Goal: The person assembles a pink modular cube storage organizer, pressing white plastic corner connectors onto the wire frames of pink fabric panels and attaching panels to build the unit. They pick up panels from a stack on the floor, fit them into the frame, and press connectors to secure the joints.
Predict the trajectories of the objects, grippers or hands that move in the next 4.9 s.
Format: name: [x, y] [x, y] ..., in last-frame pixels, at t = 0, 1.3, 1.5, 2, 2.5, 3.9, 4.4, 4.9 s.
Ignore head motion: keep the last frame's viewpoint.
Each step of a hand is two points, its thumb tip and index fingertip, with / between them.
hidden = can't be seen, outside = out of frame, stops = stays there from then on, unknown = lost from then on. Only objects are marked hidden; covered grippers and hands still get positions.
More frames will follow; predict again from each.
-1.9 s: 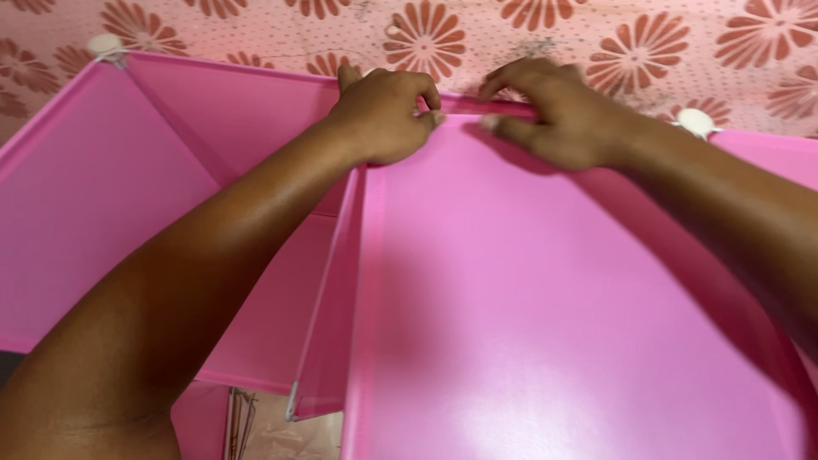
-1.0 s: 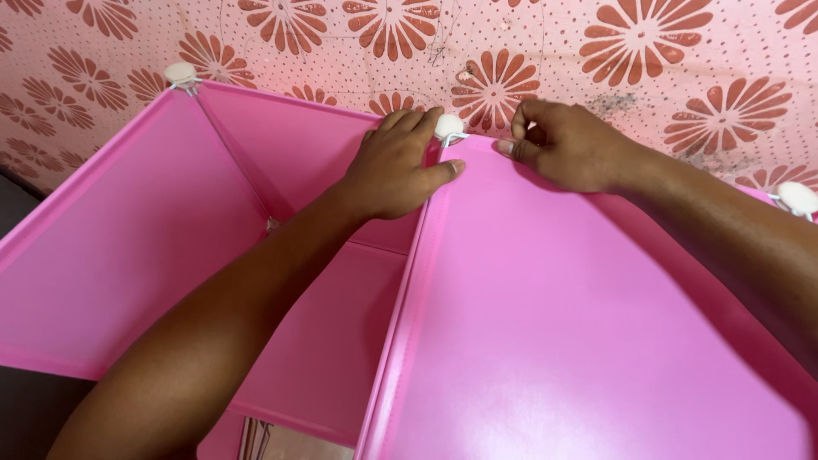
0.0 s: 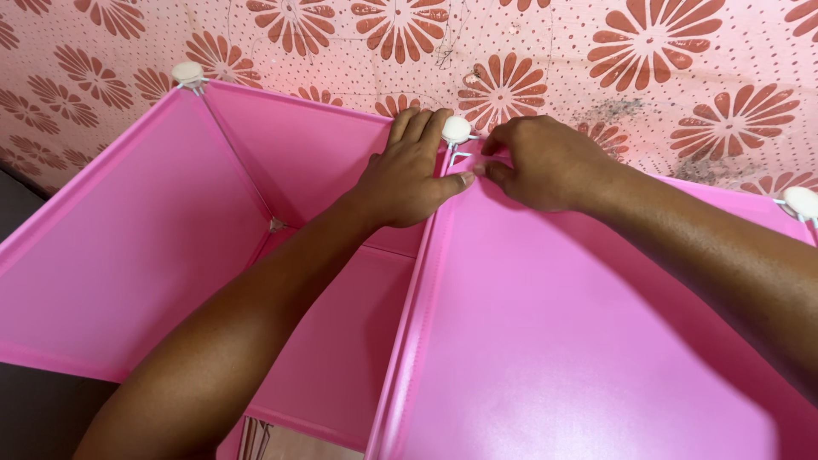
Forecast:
pink square panel: [594, 326] [591, 328] [589, 326] [587, 321] [589, 326] [684, 319] stops
left hand: [467, 183]/[443, 111] [465, 171]/[444, 112] [466, 165]/[448, 111] [470, 146]/[455, 134] [468, 128]/[454, 126] outside/[799, 421] outside outside
right hand: [484, 169]/[495, 157] [483, 149]/[511, 155] [486, 148]/[511, 153] [486, 144]/[497, 149] [491, 131]/[490, 128] outside outside outside

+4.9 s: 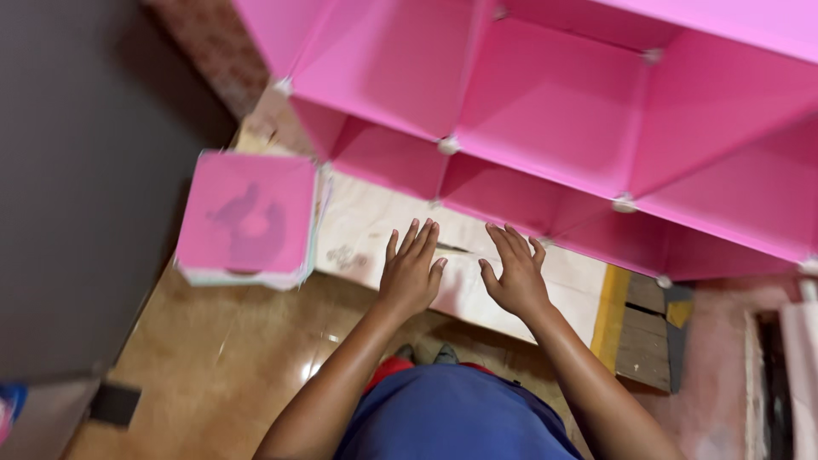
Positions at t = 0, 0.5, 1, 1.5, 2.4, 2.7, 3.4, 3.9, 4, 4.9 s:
pink square panel: [248, 213] [248, 213] [248, 213] [251, 213] [246, 215] [250, 203] [236, 150] [256, 33] [267, 20] outside
left hand: [443, 261]/[434, 224] [360, 270]/[341, 248] [249, 232]/[229, 213] [212, 223]/[187, 209] [187, 209]/[180, 214] [162, 188]/[127, 172] [352, 5]/outside outside outside outside
right hand: [483, 263]/[490, 226] [402, 271]/[403, 237] [291, 233]/[311, 204] [279, 226]/[315, 209] [310, 199]/[314, 211] [330, 199]/[326, 207] [385, 175]/[376, 183] [439, 33]/[444, 31] outside outside

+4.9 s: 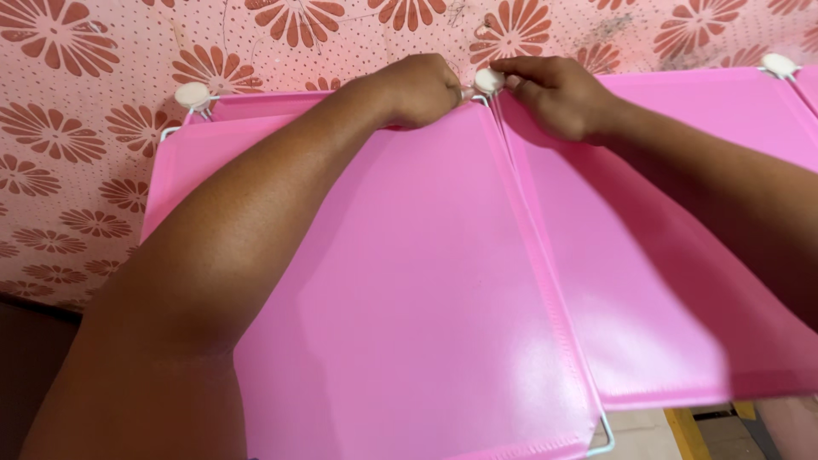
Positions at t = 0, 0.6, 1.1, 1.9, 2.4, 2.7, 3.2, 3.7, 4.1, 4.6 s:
pink square panel: [377, 287] [360, 273] [362, 263] [380, 261] [388, 275] [346, 264] [345, 261] [371, 272] [402, 264] [385, 239]
left hand: [463, 96]/[447, 119] [470, 91]/[451, 109] [453, 98]/[421, 92] [471, 93]/[458, 94] [421, 113]/[404, 124] [419, 93]/[394, 105] [419, 88]/[397, 96] [276, 120]/[251, 119] [217, 126]/[202, 83] [213, 113]/[200, 79]
right hand: [508, 82]/[496, 66] [492, 106]/[482, 86] [484, 104]/[478, 79] [491, 101]/[479, 95] [487, 103]/[479, 85] [484, 101]/[485, 76] [483, 93]/[489, 68] [470, 82]/[473, 69] [270, 126]/[275, 106] [256, 99]/[283, 105]

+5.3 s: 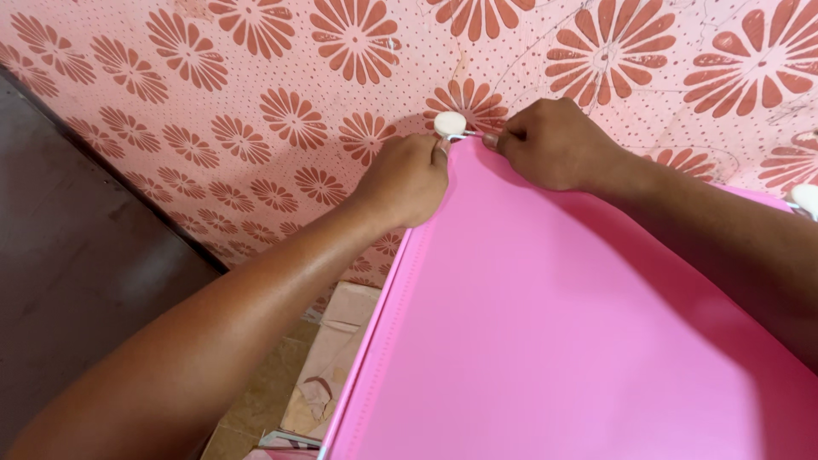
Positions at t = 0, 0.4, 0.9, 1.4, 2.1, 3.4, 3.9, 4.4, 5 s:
pink square panel: [575, 326] [568, 328] [577, 326] [569, 316] [568, 312] [481, 311] [478, 300] [490, 257] [490, 257]
left hand: [444, 143]/[436, 167] [443, 146]/[434, 166] [441, 142]/[431, 170] [451, 148]/[432, 174] [452, 133]/[453, 116] [732, 197]/[717, 194] [731, 187]/[713, 190] outside outside
right hand: [494, 140]/[512, 152] [482, 142]/[533, 151] [490, 152]/[519, 164] [506, 131]/[521, 136] [494, 134]/[500, 143] [777, 198]/[743, 178] [788, 203]/[754, 167] outside outside

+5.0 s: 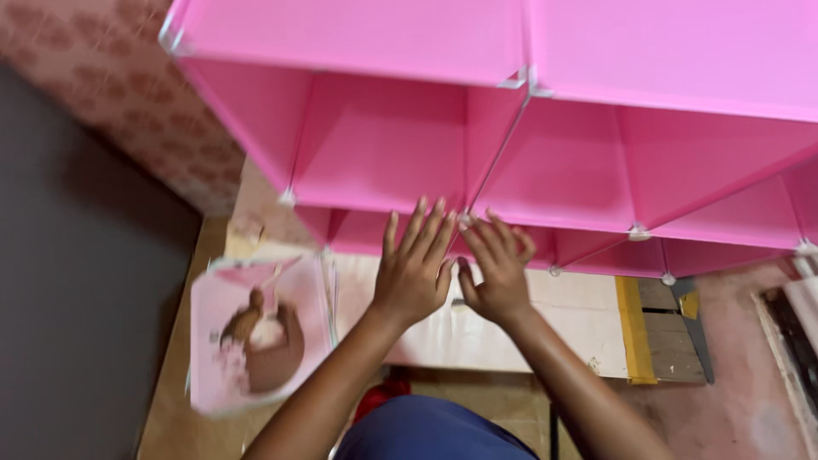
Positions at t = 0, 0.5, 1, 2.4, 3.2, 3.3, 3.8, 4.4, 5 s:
white round plastic connector: hidden hidden hidden hidden [375, 341] [389, 342] [529, 348] [628, 361] outside
left hand: [452, 257]/[452, 211] [364, 388]/[333, 352] [278, 392]/[251, 359] [350, 349]/[356, 330] [372, 342]/[373, 330] [384, 343]/[390, 330] [504, 351]/[507, 333] [582, 353]/[591, 338] outside
right hand: [461, 258]/[462, 223] [396, 367]/[390, 332] [328, 370]/[336, 336] [361, 346]/[357, 336] [383, 357]/[379, 327] [394, 357]/[390, 330] [519, 360]/[527, 334] [615, 369]/[626, 347] outside

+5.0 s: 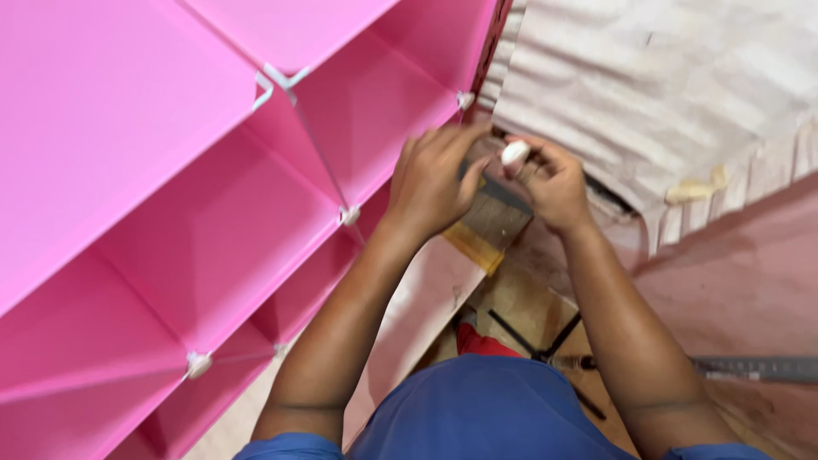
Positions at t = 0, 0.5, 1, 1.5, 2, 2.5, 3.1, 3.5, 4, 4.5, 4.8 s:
white round plastic connector: [515, 155] outside outside outside outside outside outside outside outside outside outside
left hand: [482, 166]/[484, 127] outside outside outside outside outside outside outside outside outside outside
right hand: [511, 164]/[510, 140] outside outside outside outside outside outside outside outside outside outside

